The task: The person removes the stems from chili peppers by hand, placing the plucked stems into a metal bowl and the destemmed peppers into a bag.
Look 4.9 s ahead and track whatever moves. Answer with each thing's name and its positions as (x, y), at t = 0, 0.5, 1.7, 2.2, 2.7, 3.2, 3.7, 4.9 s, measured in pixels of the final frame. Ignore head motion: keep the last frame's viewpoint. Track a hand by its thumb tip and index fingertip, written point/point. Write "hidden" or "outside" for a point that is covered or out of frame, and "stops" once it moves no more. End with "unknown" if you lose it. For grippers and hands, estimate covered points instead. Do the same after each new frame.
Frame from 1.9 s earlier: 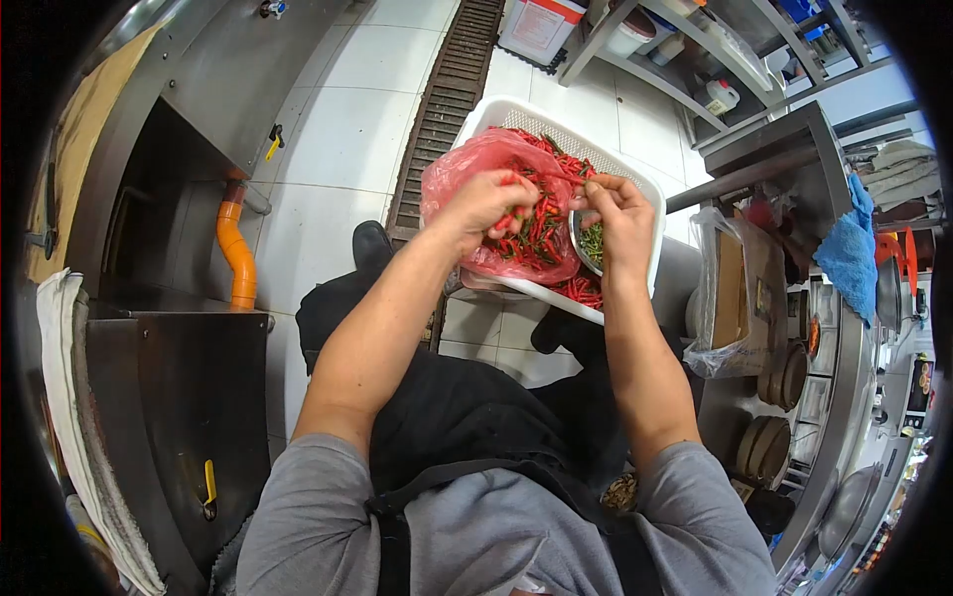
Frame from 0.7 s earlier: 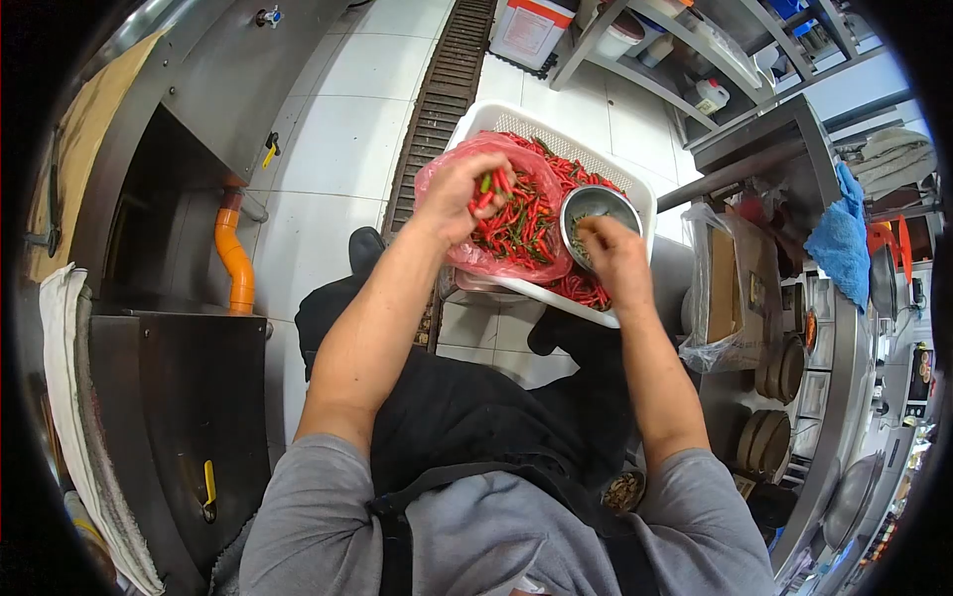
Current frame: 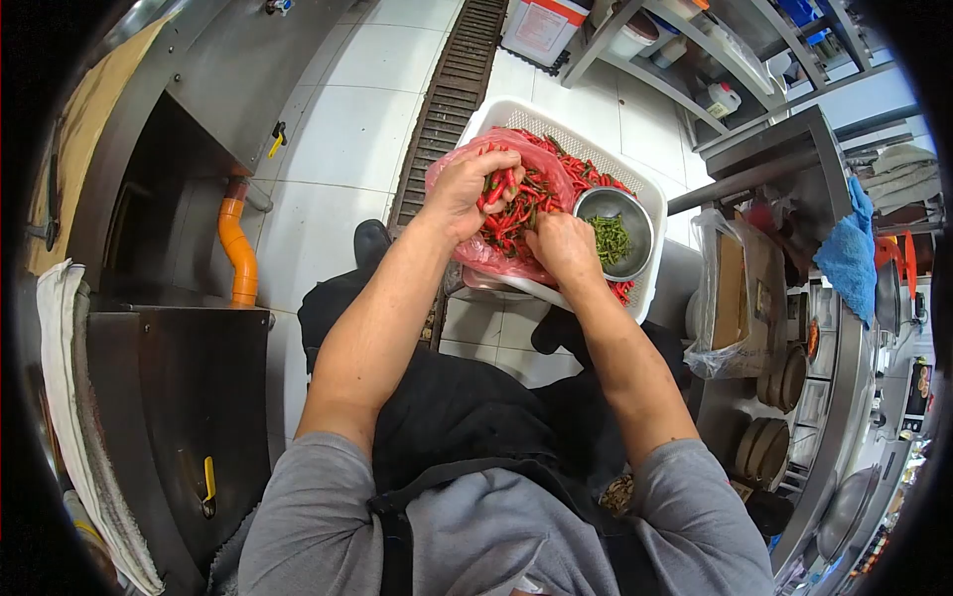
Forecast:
handful of red chili peppers: (497, 185) (513, 196) (526, 210) (530, 208) (530, 218) (531, 224) (539, 222) (539, 216)
left hand: (513, 154)/(514, 163) (534, 176)/(529, 183) (557, 211)/(555, 208) (556, 198)/(549, 201) (549, 192)/(552, 200) (553, 205)/(559, 210) (567, 217)/(572, 208) (555, 193)/(557, 193)
right hand: (527, 232)/(543, 231) (579, 204)/(576, 211) (567, 227)/(562, 226) (570, 222)/(565, 225) (568, 223)/(562, 221) (562, 238)/(555, 237) (576, 226)/(568, 230) (598, 216)/(587, 208)

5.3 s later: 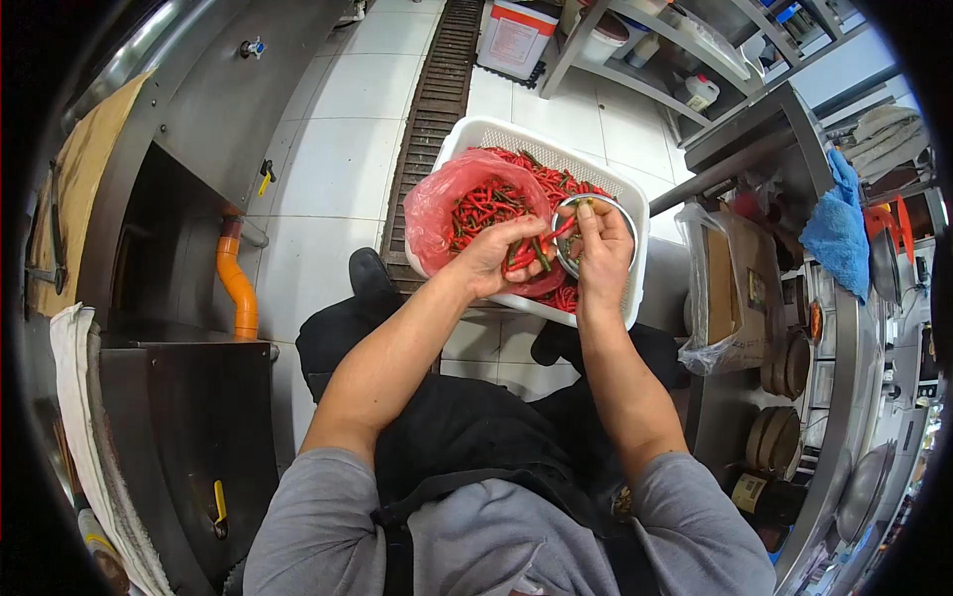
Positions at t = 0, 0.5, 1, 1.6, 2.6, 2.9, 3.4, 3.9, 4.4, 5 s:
handful of red chili peppers: (524, 249) (512, 234) (514, 242) (472, 206) (489, 225) (502, 226) (505, 226) (507, 231) (509, 239) (514, 237)
left hand: (542, 223)/(547, 230) (528, 211)/(525, 216) (530, 218)/(532, 230) (478, 170)/(479, 182) (512, 205)/(511, 211) (525, 214)/(525, 217) (524, 209)/(527, 212) (525, 217)/(529, 221) (537, 243)/(533, 240) (533, 243)/(530, 241)
right hand: (583, 206)/(577, 204) (555, 236)/(549, 234) (543, 251)/(534, 245) (578, 229)/(579, 220) (569, 209)/(565, 206) (546, 232)/(542, 228) (539, 235)/(533, 232) (542, 243)/(533, 237) (550, 227)/(547, 224) (587, 239)/(594, 238)

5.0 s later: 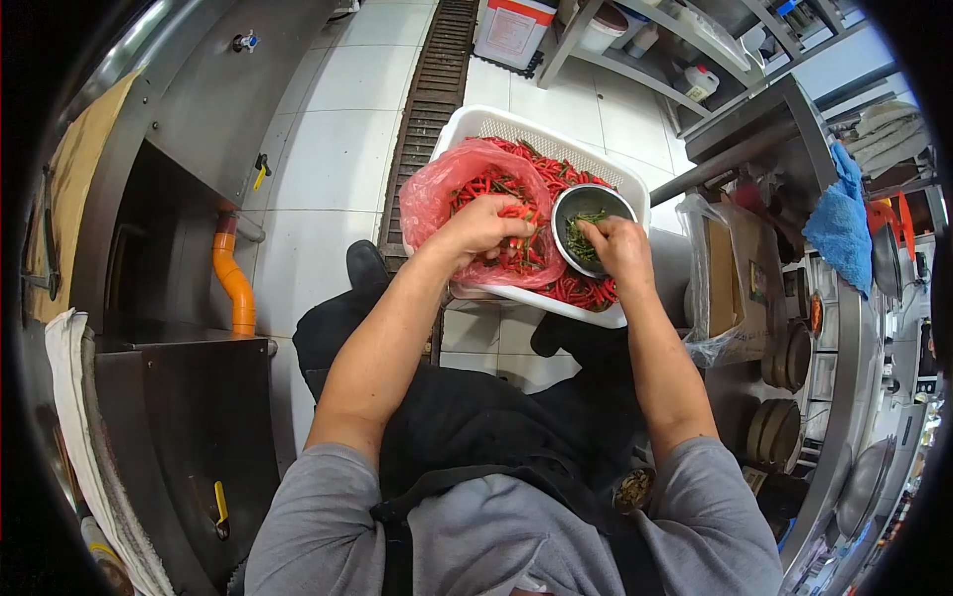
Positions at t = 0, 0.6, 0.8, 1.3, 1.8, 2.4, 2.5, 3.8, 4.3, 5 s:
red plastic bag of chilies: (481, 213) (481, 213) (481, 213) (481, 213) (481, 213) (491, 224) (497, 224) (475, 186) stops
handful of red chili peppers: (514, 228) (514, 228) (512, 224) (487, 181) hidden hidden hidden hidden hidden hidden
left hand: (533, 234)/(529, 232) (536, 214)/(535, 217) (532, 210)/(529, 212) (505, 161)/(502, 162) (501, 132)/(505, 123) (476, 180)/(470, 174) (482, 171)/(477, 165) (522, 225)/(503, 209) (469, 190)/(463, 176) (490, 216)/(478, 200)
right hand: (587, 230)/(595, 229) (542, 237)/(540, 235) (548, 240)/(551, 229) (644, 242)/(643, 236) (665, 239)/(661, 233) (641, 257)/(637, 251) (641, 258)/(637, 253) (630, 265)/(625, 258) (637, 263)/(631, 257) (620, 265)/(615, 260)

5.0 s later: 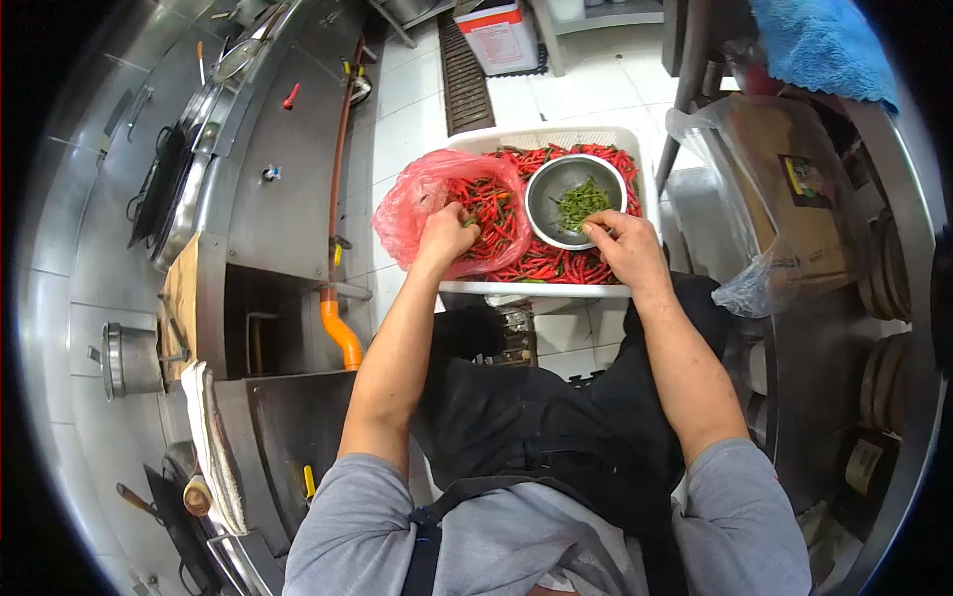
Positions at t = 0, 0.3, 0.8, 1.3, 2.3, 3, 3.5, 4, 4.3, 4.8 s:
handful of red chili peppers: hidden hidden hidden hidden (456, 210) (443, 212) (418, 206) (425, 223) (405, 221) (397, 222)
left hand: (474, 228)/(464, 219) (463, 198)/(446, 197) (487, 167)/(476, 172) (512, 175)/(510, 174) (453, 202)/(457, 198) (441, 194)/(448, 197) (418, 196)/(420, 198) (424, 210)/(429, 206) (397, 197)/(405, 199) (395, 202)/(398, 203)
right hand: (586, 229)/(586, 224) (606, 257)/(612, 248) (633, 303)/(645, 293) (611, 345)/(631, 337) (459, 224)/(469, 212) (504, 231)/(498, 222) (467, 239)/(482, 234) (448, 211)/(459, 208) (444, 211)/(452, 204) (469, 216)/(476, 206)

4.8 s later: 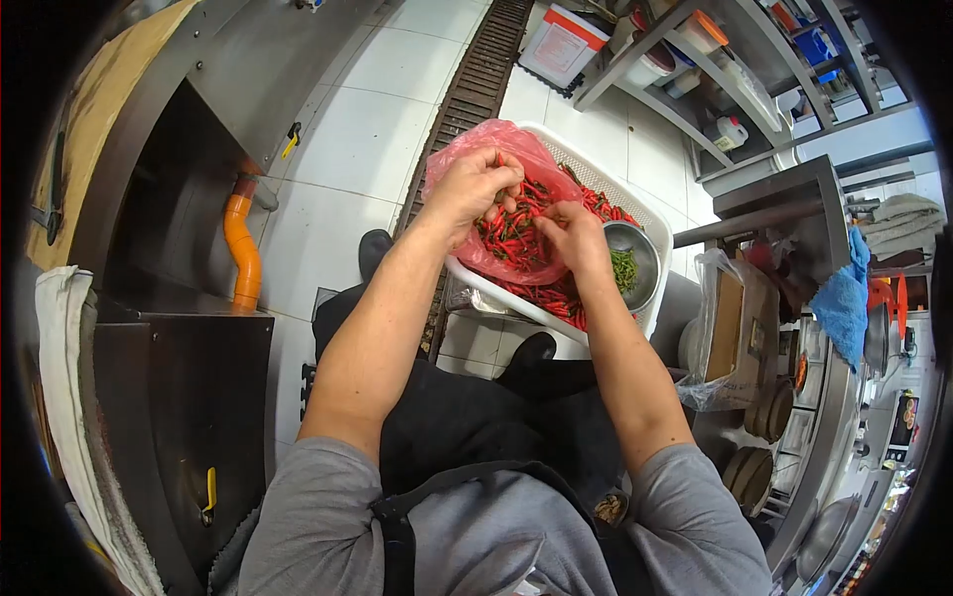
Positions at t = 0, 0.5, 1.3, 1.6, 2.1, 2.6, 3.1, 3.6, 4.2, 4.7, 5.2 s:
handful of red chili peppers: (502, 192) (547, 233) (547, 246) (549, 250) (549, 239) (544, 250) (554, 246) (511, 197) (503, 186) (530, 216) (523, 210)
left hand: (520, 172)/(518, 174) (567, 240)/(560, 237) (566, 247)/(555, 254) (568, 250)/(559, 258) (568, 233)/(566, 235) (565, 240)/(563, 244) (579, 244)/(573, 246) (529, 167)/(529, 175) (527, 176)/(521, 176) (552, 215)/(547, 214) (541, 180)/(541, 192)
right hand: (538, 224)/(548, 218) (574, 227)/(572, 228) (582, 254)/(582, 235) (582, 258)/(583, 245) (569, 256)/(566, 255) (560, 279)/(561, 270) (574, 272)/(569, 268) (642, 272)/(640, 261) (493, 240)/(507, 240) (570, 212)/(570, 224) (540, 249)/(541, 241)

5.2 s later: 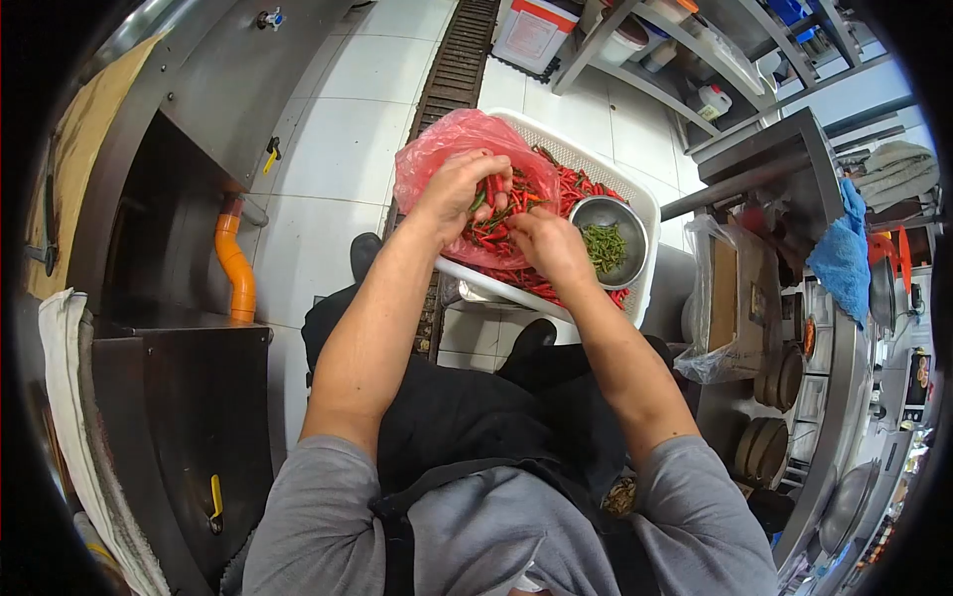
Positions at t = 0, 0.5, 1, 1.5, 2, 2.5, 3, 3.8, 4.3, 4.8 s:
handful of red chili peppers: (490, 192) (502, 199) (514, 191) (508, 186) (488, 192) (476, 185) (482, 178) (503, 194) (514, 215) (468, 168)
left hand: (504, 160)/(506, 172) (520, 191)/(517, 188) (533, 198)/(522, 194) (531, 190)/(524, 187) (515, 174)/(516, 187) (494, 154)/(490, 157) (499, 162)/(494, 164) (525, 187)/(514, 190) (537, 216)/(528, 217) (481, 146)/(481, 146)
right hand: (516, 232)/(517, 223) (527, 213)/(524, 210) (533, 222)/(533, 220) (529, 219)/(527, 221) (629, 222)/(631, 218) (528, 232)/(531, 221) (517, 209)/(516, 203) (529, 226)/(526, 226) (533, 272)/(529, 264) (612, 230)/(609, 213)

